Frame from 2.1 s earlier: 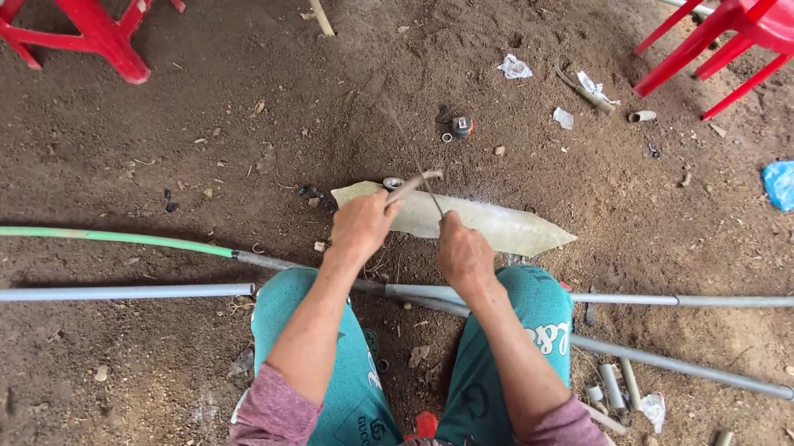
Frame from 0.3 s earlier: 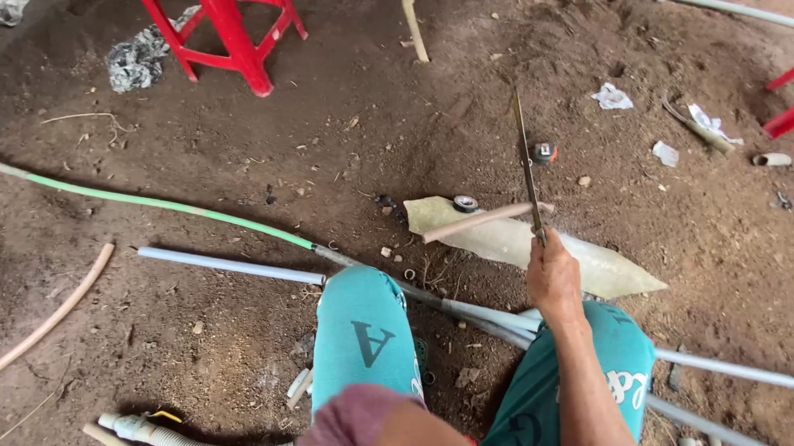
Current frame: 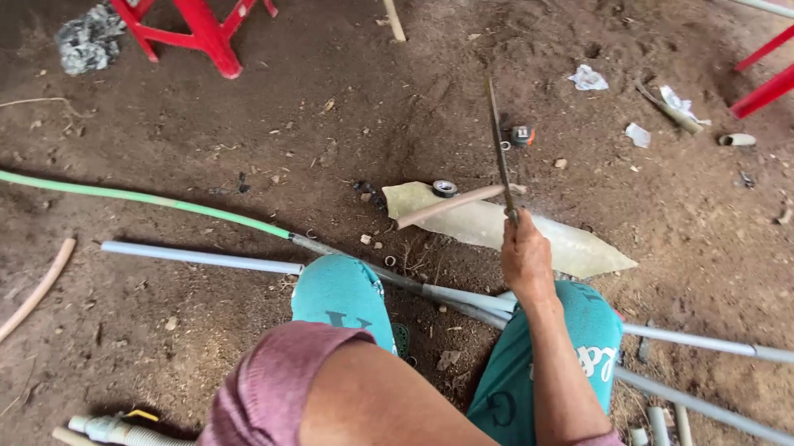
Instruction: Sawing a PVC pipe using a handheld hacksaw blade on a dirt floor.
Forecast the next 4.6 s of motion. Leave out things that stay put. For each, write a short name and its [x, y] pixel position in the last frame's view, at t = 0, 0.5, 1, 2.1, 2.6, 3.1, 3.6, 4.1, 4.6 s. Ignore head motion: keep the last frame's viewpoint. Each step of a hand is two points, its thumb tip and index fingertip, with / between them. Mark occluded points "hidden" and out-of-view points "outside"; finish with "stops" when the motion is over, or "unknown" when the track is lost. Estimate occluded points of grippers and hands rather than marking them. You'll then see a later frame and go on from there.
hacksaw blade: [500, 149] [492, 141] [471, 153] [495, 151] [508, 153] [492, 157] [507, 131] [493, 146] [500, 154]
short beige PVC pipe: [458, 202] [458, 202] [458, 202] [458, 202] [458, 202] [458, 202] [475, 195] [489, 189] [483, 188]
right hand: [509, 223]/[503, 215] [508, 222]/[504, 215] [493, 231]/[497, 223] [516, 222]/[511, 227] [526, 223]/[521, 228] [509, 225]/[507, 229] [525, 231]/[528, 237] [518, 223]/[513, 229] [520, 223]/[516, 228]

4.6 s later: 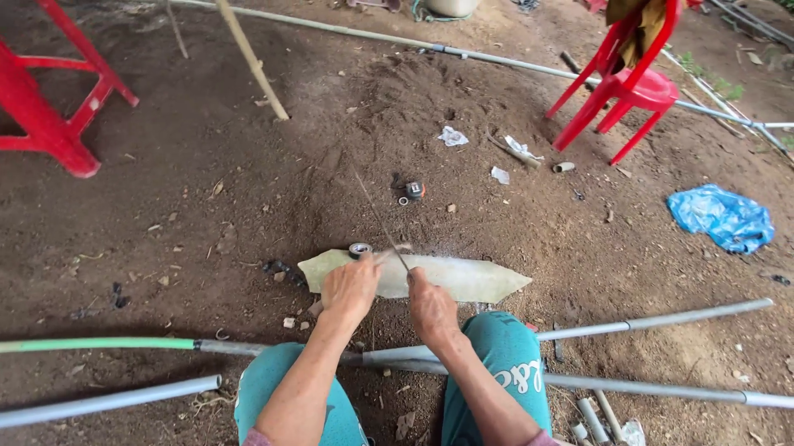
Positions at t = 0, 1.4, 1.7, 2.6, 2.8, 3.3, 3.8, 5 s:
hacksaw blade: [382, 222] [367, 225] stops
short beige PVC pipe: [376, 260] [354, 245] [361, 254] [356, 248] [359, 248] [353, 251] [362, 258] [352, 247]
left hand: [374, 261]/[366, 269] [360, 254]/[350, 262] [365, 258]/[356, 265] [355, 255]/[348, 259] [355, 256]/[348, 261] [354, 258]/[343, 263] [357, 258]/[348, 266] [351, 250]/[343, 259]

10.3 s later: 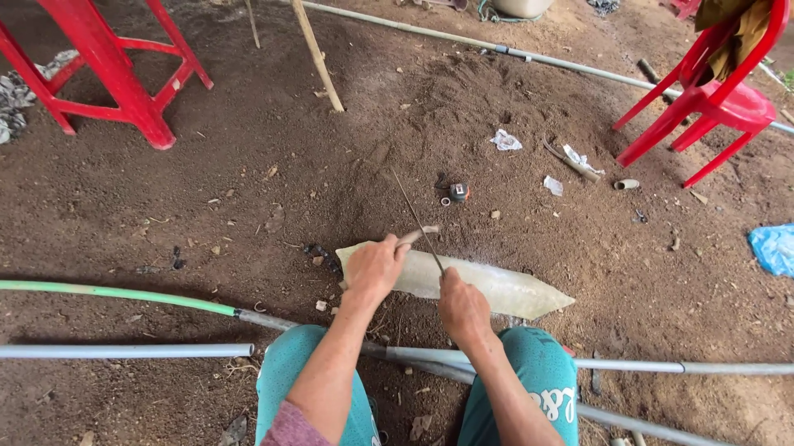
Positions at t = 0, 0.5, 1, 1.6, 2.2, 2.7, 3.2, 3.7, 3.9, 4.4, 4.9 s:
right hand: [448, 275]/[447, 284] [448, 273]/[447, 281] [448, 273]/[447, 284] [449, 271]/[448, 280] [449, 273]/[447, 284] [447, 270]/[446, 281] [446, 278]/[445, 287] [450, 274]/[449, 281] [450, 287]/[449, 293] [451, 279]/[452, 286] [451, 292]/[451, 297]

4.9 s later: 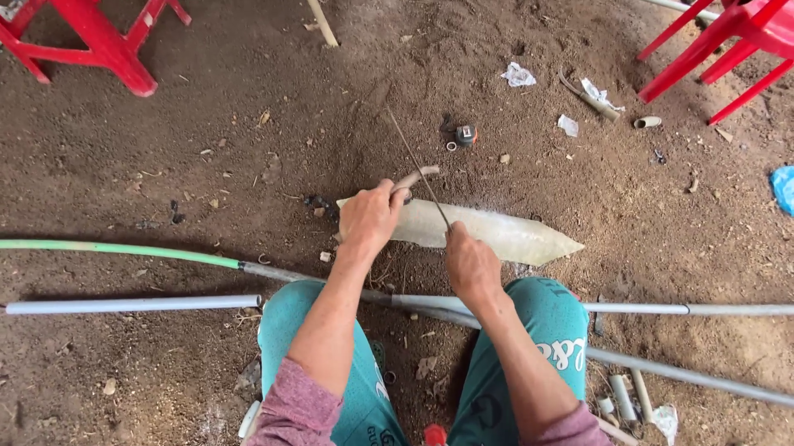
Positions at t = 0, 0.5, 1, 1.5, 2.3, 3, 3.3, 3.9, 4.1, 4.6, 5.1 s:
hacksaw blade: [418, 167] [426, 179] [425, 161] [421, 165] [429, 146] [434, 145] [434, 142] [428, 147] [424, 157] [433, 143] [427, 158]
short beige PVC pipe: [399, 186] [405, 193] [411, 195] [403, 185] [413, 167] [424, 178] [420, 176] [410, 173] [399, 166] [418, 180] [399, 168]
left hand: [403, 193]/[393, 204] [406, 194]/[399, 204] [409, 195]/[400, 205] [404, 189]/[392, 198] [413, 170]/[401, 182] [422, 176]/[409, 192] [418, 177]/[406, 189] [411, 176]/[398, 189] [403, 172]/[391, 185] [417, 181]/[404, 191] [407, 173]/[394, 185]
right hand: [456, 236]/[456, 241] [461, 236]/[457, 236] [456, 231]/[456, 236] [462, 228]/[459, 234] [469, 209]/[476, 217] [463, 209]/[471, 217] [463, 209]/[471, 218] [461, 210]/[467, 221] [460, 219]/[466, 228] [462, 209]/[467, 219] [459, 218]/[464, 230]

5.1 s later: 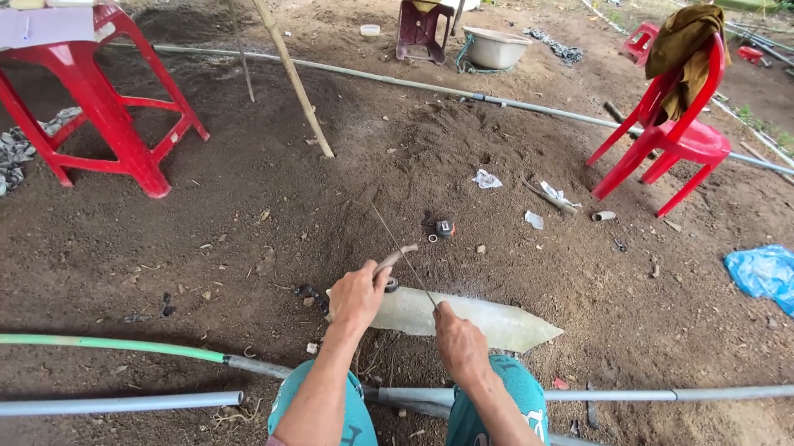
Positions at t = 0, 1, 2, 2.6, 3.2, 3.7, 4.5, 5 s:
short beige PVC pipe: [381, 265] [381, 263] [379, 265] [381, 266] [386, 271] [398, 279] [377, 262] [389, 264]

